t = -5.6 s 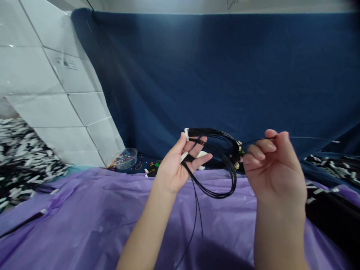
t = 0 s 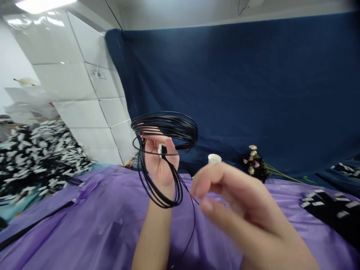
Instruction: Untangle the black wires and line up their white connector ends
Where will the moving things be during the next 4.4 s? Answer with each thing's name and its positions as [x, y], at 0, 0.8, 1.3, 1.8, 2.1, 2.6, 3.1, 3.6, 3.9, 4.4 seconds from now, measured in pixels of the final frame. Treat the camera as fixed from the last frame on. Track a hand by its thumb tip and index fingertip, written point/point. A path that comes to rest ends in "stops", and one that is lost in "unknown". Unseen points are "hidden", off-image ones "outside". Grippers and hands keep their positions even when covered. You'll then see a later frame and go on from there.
black wire bundle with white connectors: [168, 146] [160, 145] [200, 152] [202, 140] [211, 141] [223, 150] [220, 149] [218, 148] [218, 148] [216, 147]
left hand: [148, 134]/[143, 125] [141, 139]/[145, 135] [155, 131]/[159, 130] [161, 131]/[165, 128] [173, 129]/[184, 129] [199, 130]/[205, 136] [204, 133]/[206, 139] [203, 133]/[206, 138] [201, 134]/[205, 138] [203, 134]/[206, 141]
right hand: [201, 186]/[195, 184] [200, 182]/[211, 199] [231, 167]/[230, 173] [281, 179]/[272, 173] [319, 171]/[311, 164] [319, 158]/[332, 139] [231, 157]/[229, 155] [228, 154]/[226, 155] [224, 155]/[221, 156] [219, 149]/[215, 152]

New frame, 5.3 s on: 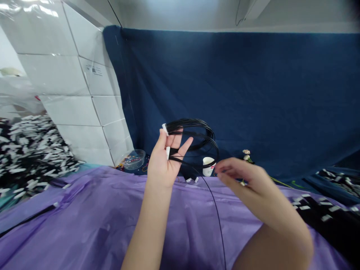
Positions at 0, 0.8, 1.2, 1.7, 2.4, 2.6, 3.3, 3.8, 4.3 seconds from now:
black wire bundle with white connectors: [196, 139] [197, 137] [203, 141] [215, 149] stops
left hand: [163, 130]/[169, 129] [163, 130]/[169, 128] [173, 129]/[180, 131] [194, 134]/[198, 140] [199, 135]/[201, 142] [200, 135]/[201, 143] [200, 135]/[201, 144] [204, 137]/[206, 145] [198, 135]/[200, 142]
right hand: [222, 177]/[216, 172] [230, 158]/[230, 161] [308, 153]/[286, 148] [229, 153]/[229, 151] [220, 151]/[220, 158] [221, 151]/[220, 159] [220, 152]/[220, 161] [220, 150]/[219, 157] [212, 152]/[217, 146]

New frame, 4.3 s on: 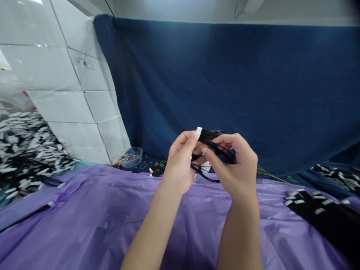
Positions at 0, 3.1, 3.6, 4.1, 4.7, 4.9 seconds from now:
black wire bundle with white connectors: [24, 218] hidden hidden [216, 196] [198, 157] [178, 158]
left hand: [195, 131]/[197, 139] [4, 179]/[6, 181] [182, 134]/[191, 127] [197, 137]/[192, 141] [159, 125]/[157, 130] [144, 125]/[146, 128]

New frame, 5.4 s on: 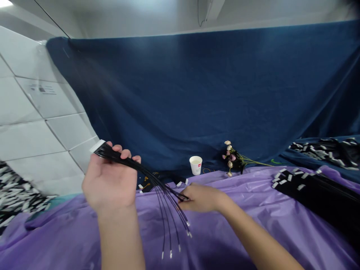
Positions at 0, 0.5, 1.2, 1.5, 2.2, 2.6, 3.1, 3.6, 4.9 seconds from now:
black wire bundle with white connectors: [149, 176] [142, 179] [155, 169] [156, 169] [159, 184] [158, 182] [156, 181] [156, 179] [178, 179]
left hand: [102, 150]/[109, 146] [105, 146]/[107, 145] [128, 146]/[118, 149] [129, 146]/[120, 148] [152, 147]/[146, 144] [149, 148]/[149, 139] [139, 147]/[139, 141] [127, 145]/[124, 146] [160, 145]/[154, 148]
right hand: [178, 210]/[185, 212] [160, 227]/[167, 241] [203, 166]/[207, 167] [205, 167]/[206, 166] [168, 217]/[166, 219] [170, 193]/[169, 194] [185, 174]/[182, 168] [176, 198]/[179, 208] [265, 144]/[244, 152]

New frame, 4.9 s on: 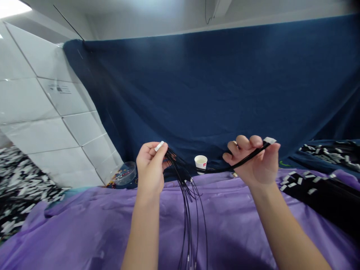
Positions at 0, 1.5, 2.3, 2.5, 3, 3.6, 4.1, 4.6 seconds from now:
black wire bundle with white connectors: [186, 176] [201, 190] [202, 190] [199, 190] [196, 189] [197, 182] [191, 173] [197, 177]
left hand: [168, 143]/[161, 146] [202, 159]/[208, 158] [190, 152]/[192, 156] [188, 151]/[190, 156] [184, 148]/[185, 154] [183, 145]/[186, 149] [178, 148]/[182, 147] [189, 157]/[195, 158]
right hand: [275, 143]/[252, 152] [202, 160]/[205, 168] [204, 161]/[208, 169] [205, 158]/[209, 166] [209, 154]/[213, 154] [199, 168]/[206, 161] [200, 178]/[202, 185] [197, 187]/[204, 186]

